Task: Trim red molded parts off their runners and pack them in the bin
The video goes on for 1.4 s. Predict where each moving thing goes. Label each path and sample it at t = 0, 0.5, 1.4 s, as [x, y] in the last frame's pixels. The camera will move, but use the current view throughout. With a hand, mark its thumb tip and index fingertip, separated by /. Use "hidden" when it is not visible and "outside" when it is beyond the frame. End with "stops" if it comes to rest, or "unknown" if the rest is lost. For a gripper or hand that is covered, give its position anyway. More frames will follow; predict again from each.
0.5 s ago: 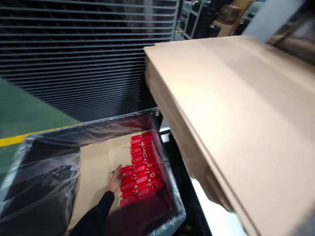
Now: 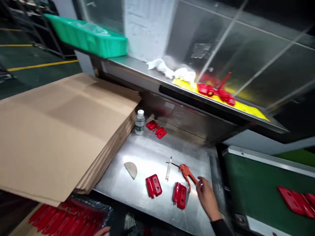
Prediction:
red molded plastic part: [180, 195] [177, 195] [159, 200]
white trimming knife: [169, 169] [169, 169] [196, 212]
right hand: [195, 185]/[195, 179] [180, 197]/[188, 183] [192, 224]/[186, 200]

